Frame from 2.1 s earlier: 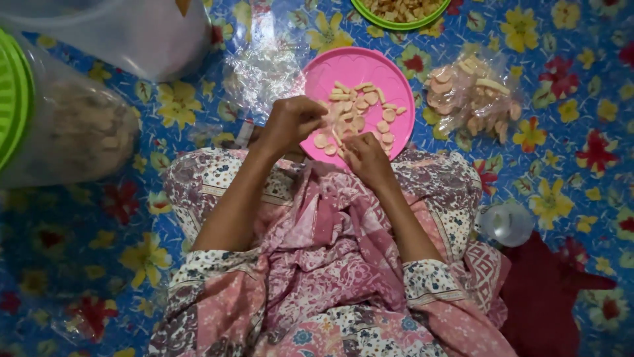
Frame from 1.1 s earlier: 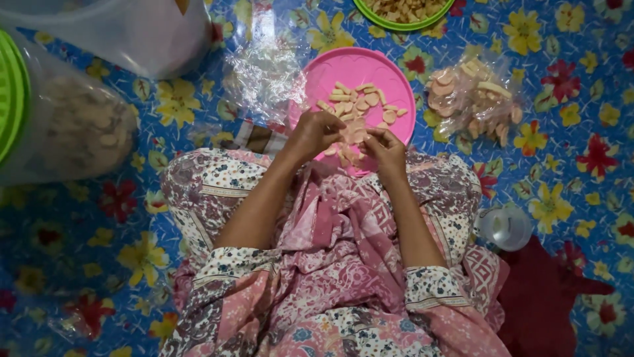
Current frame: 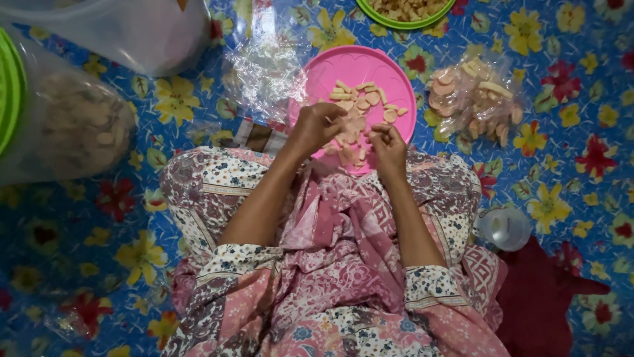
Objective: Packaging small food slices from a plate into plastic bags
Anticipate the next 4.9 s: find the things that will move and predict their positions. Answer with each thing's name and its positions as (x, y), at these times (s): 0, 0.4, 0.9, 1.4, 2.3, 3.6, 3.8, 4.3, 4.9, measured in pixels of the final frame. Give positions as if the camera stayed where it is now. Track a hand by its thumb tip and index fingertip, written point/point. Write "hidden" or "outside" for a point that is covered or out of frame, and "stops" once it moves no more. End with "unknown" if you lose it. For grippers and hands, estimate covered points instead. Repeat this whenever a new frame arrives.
small clear plastic bag: (352, 129) (350, 127) (352, 128) (349, 133) (353, 141) (355, 143) stops
left hand: (342, 129)/(347, 115) (341, 128)/(343, 114) (341, 132)/(345, 117) (343, 134)/(348, 119) (351, 144)/(356, 126) (353, 143)/(361, 121) (354, 143)/(362, 120) (356, 147)/(363, 126) (355, 148)/(362, 127)
right hand: (371, 135)/(374, 127) (368, 130)/(366, 117) (361, 131)/(360, 116) (369, 136)/(375, 127) (365, 142)/(372, 131) (359, 143)/(369, 126) (361, 140)/(371, 127) (362, 147)/(364, 138) (359, 141)/(364, 134)

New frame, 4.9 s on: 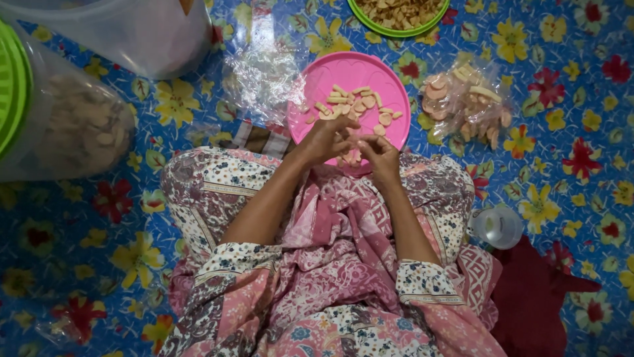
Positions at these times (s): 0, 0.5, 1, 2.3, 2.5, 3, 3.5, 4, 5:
small clear plastic bag: (352, 149) (346, 130) (343, 128) (346, 144) stops
left hand: (352, 149)/(358, 129) (341, 128)/(346, 111) (339, 125)/(344, 108) (342, 143)/(349, 128) (344, 145)/(351, 129) (350, 140)/(351, 126) (350, 134)/(348, 125) (348, 134)/(347, 133) (347, 138)/(349, 128)

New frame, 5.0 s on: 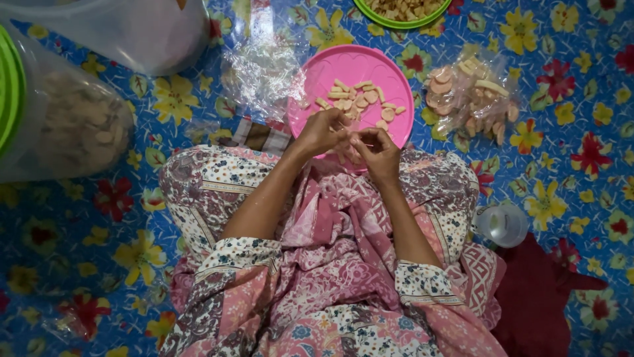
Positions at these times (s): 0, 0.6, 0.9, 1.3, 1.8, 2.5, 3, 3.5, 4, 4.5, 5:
small clear plastic bag: (346, 143) (347, 144) (347, 145) (349, 146) (349, 148) (349, 141) (351, 142) (493, 110) (472, 99) hidden hidden
left hand: (348, 136)/(350, 126) (350, 133)/(350, 125) (353, 134)/(353, 127) (351, 132)/(351, 127) (352, 134)/(353, 125) (350, 126)/(345, 131) (347, 113)/(345, 127) (346, 104)/(346, 102) (326, 91)/(330, 92) (270, 74)/(272, 68) (292, 108)/(279, 90)
right hand: (352, 140)/(361, 131) (361, 132)/(364, 133) (359, 136)/(362, 134) (358, 136)/(362, 136) (360, 139)/(362, 136) (363, 135)/(365, 136) (367, 131)/(368, 133) (520, 107)/(524, 110) (433, 123)/(433, 112) (362, 147)/(361, 140) (363, 144)/(362, 137)

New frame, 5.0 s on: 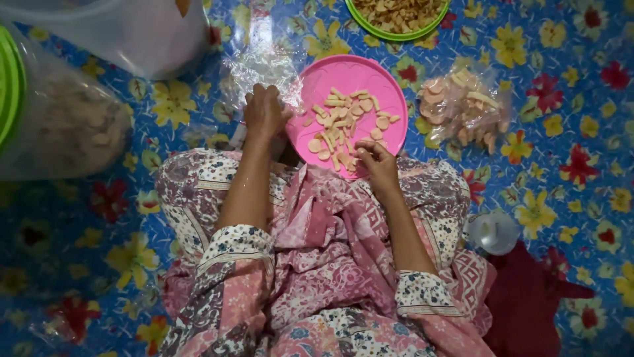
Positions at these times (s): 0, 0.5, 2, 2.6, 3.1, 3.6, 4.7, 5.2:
small clear plastic bag: hidden (271, 89) (340, 143) (356, 155) (352, 155) (354, 149) (351, 152) (342, 134)
left hand: (289, 114)/(277, 96) (296, 99)/(292, 77) (333, 145)/(339, 128) (361, 152)/(361, 148) (357, 145)/(353, 144) (353, 146)/(346, 145) (354, 152)/(357, 133) (348, 133)/(347, 121)
right hand: (358, 150)/(357, 143) (358, 149)/(357, 142) (359, 152)/(357, 147) (360, 150)/(360, 148) (356, 150)/(358, 149) (361, 150)/(359, 149) (362, 157)/(361, 145) (370, 147)/(368, 135)

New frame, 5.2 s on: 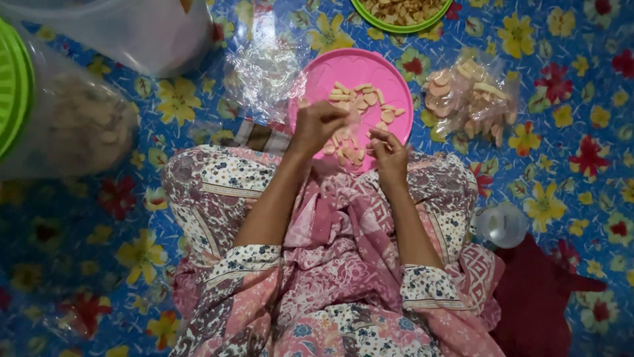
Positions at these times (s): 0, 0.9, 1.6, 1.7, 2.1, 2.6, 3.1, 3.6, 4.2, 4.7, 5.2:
small clear plastic bag: (345, 129) (344, 112) (351, 140) (351, 140) (350, 144) (352, 143) (356, 143) (351, 132) (345, 119) (346, 121) (350, 124)
pale yellow food strip: hidden (334, 138) (361, 137) (360, 136) (356, 139) hidden hidden hidden hidden hidden hidden
left hand: (351, 127)/(349, 115) (340, 109)/(338, 98) (348, 136)/(352, 127) (350, 136)/(353, 126) (352, 137)/(353, 127) (355, 135)/(357, 123) (358, 139)/(359, 127) (346, 129)/(350, 117) (339, 117)/(340, 103) (342, 120)/(344, 106) (344, 123)/(347, 109)
right hand: (374, 141)/(372, 129) (335, 142)/(342, 135) (362, 136)/(364, 131) (361, 136)/(364, 132) (358, 143)/(361, 133) (363, 135)/(365, 129) (369, 131)/(370, 129) (363, 139)/(370, 131) (346, 153)/(348, 142) (343, 147)/(342, 142) (361, 134)/(363, 130)

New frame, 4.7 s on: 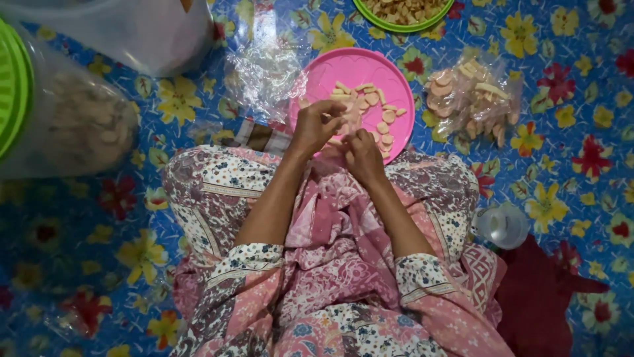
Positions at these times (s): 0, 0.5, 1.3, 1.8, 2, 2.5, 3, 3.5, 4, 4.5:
small clear plastic bag: (348, 121) (351, 125) (350, 138) (349, 134) (349, 134) (350, 137) (354, 139) (354, 140) (346, 140) (345, 139)
pale pink food slice: hidden (362, 131) (356, 135) (359, 133) (358, 133) (349, 139) hidden hidden hidden hidden
left hand: (343, 120)/(346, 106) (345, 123)/(349, 109) (347, 137)/(354, 120) (347, 134)/(350, 114) (345, 129)/(349, 111) (346, 132)/(351, 115) (349, 137)/(356, 119) (350, 135)/(355, 126) (344, 135)/(347, 126) (341, 133)/(344, 124)
right hand: (345, 147)/(344, 142) (363, 135)/(365, 130) (363, 137)/(363, 132) (368, 138)/(368, 132) (368, 138)/(369, 132) (353, 139)/(358, 130) (360, 134)/(363, 131) (361, 136)/(364, 133) (352, 146)/(353, 138) (366, 136)/(365, 128)

